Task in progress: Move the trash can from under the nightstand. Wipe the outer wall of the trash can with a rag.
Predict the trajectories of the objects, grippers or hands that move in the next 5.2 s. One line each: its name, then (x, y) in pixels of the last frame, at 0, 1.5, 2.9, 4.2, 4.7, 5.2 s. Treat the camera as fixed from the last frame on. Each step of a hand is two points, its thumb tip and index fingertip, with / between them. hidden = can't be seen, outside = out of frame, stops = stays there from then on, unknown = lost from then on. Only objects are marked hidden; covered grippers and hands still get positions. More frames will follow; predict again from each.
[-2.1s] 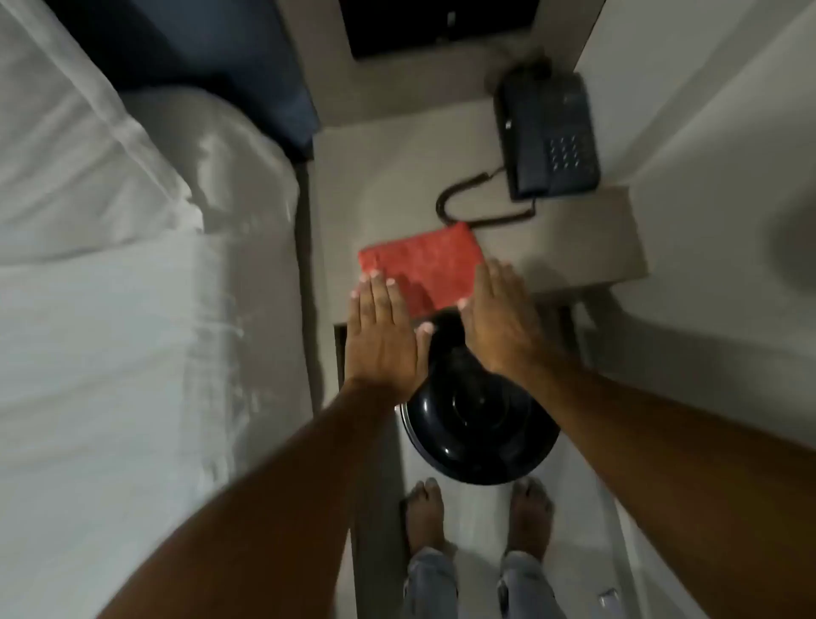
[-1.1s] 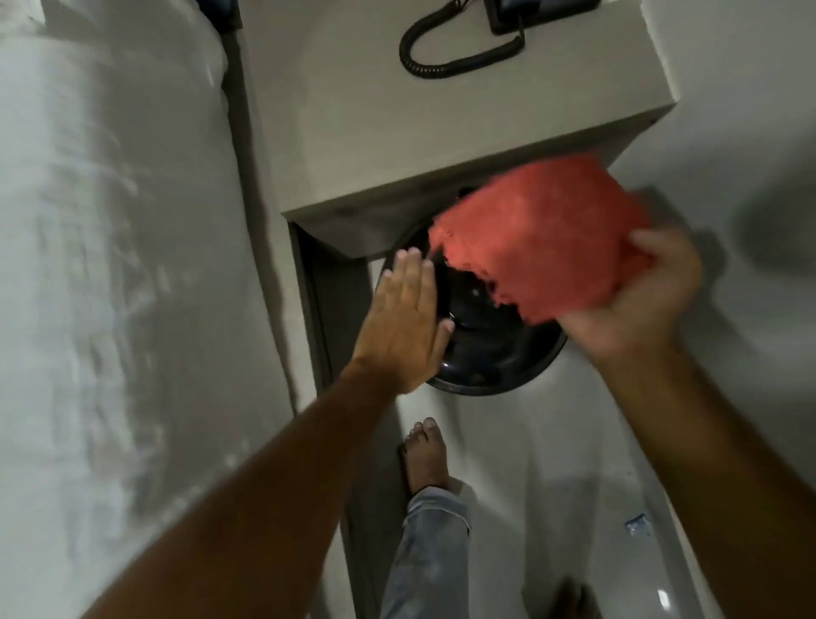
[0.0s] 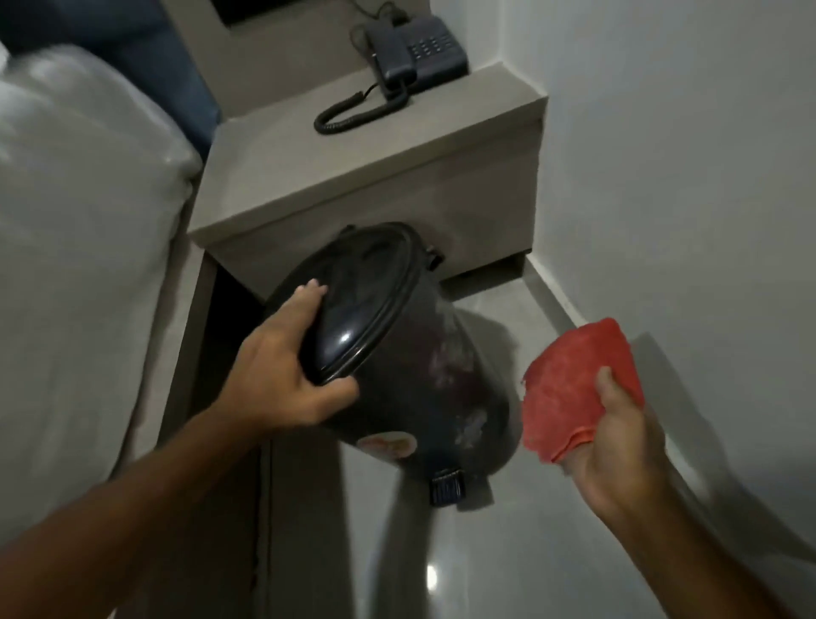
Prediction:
red rag: (576, 387) (446, 303) (525, 385) (531, 416) (553, 406) (455, 257)
black pedal trash can: (402, 357) (374, 345) (388, 337) (429, 318) (427, 321) (404, 336)
left hand: (358, 379)/(324, 282) (329, 386)/(297, 292) (374, 383)/(324, 288) (464, 358)/(395, 305) (390, 384)/(398, 281) (363, 358)/(330, 314)
right hand: (604, 361)/(599, 357) (452, 293)/(433, 307) (500, 340)/(490, 357) (588, 385)/(542, 380) (614, 376)/(567, 371) (441, 242)/(433, 232)

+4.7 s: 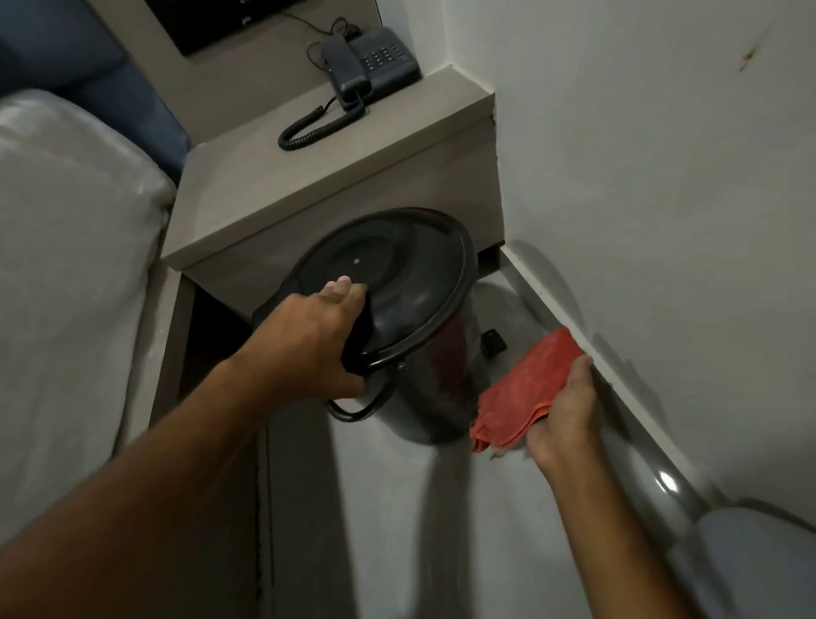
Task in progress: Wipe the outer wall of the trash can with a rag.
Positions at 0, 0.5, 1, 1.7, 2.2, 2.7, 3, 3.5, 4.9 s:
red rag: (525, 389) (415, 254) (440, 282) (453, 406) (448, 441) (469, 285) (430, 311) (436, 348) (521, 401)
black pedal trash can: (398, 319) (375, 337) (373, 339) (384, 321) (391, 323) (391, 328) (375, 313) (390, 314) (396, 323)
left hand: (362, 382)/(362, 283) (328, 358)/(298, 320) (337, 361)/(304, 332) (359, 348)/(323, 321) (368, 344)/(329, 322) (364, 344)/(328, 325) (393, 333)/(331, 317) (383, 343)/(341, 310) (390, 334)/(354, 309)
right hand: (581, 354)/(541, 355) (398, 241)/(393, 233) (396, 274)/(405, 241) (389, 458)/(399, 417) (365, 453)/(395, 410) (469, 279)/(463, 280) (381, 335)/(401, 279) (366, 397)/(388, 346) (497, 385)/(519, 375)

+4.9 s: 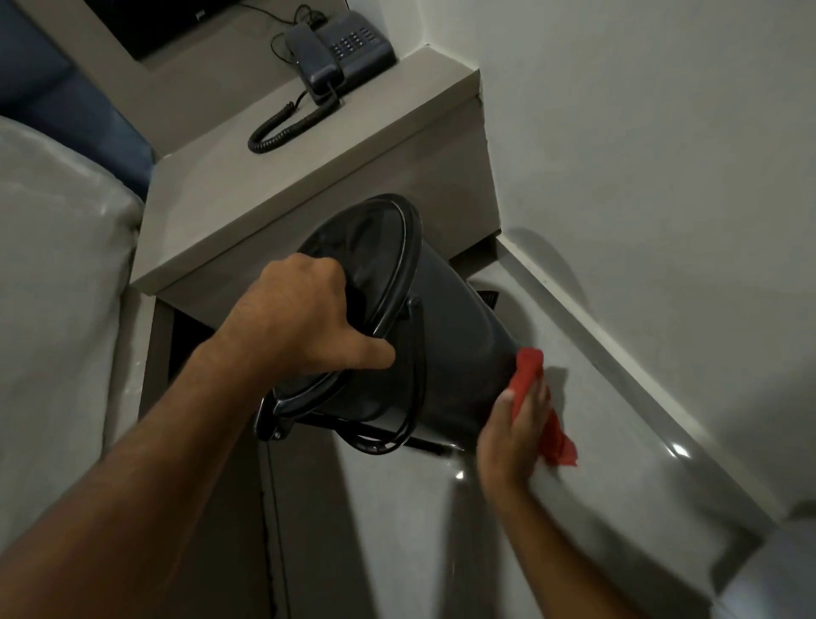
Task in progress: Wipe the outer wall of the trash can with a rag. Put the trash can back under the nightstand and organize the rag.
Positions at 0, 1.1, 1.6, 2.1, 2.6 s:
red rag: (538, 402) (484, 358) (251, 53) outside (160, 106)
black pedal trash can: (395, 329) (364, 335) (425, 409) stops
left hand: (392, 350)/(348, 324) (401, 419)/(359, 347) (95, 98)/(271, 132) outside (122, 136)/(125, 128)
right hand: (510, 388)/(533, 373) (525, 301)/(488, 303) outside outside (175, 53)/(202, 101)

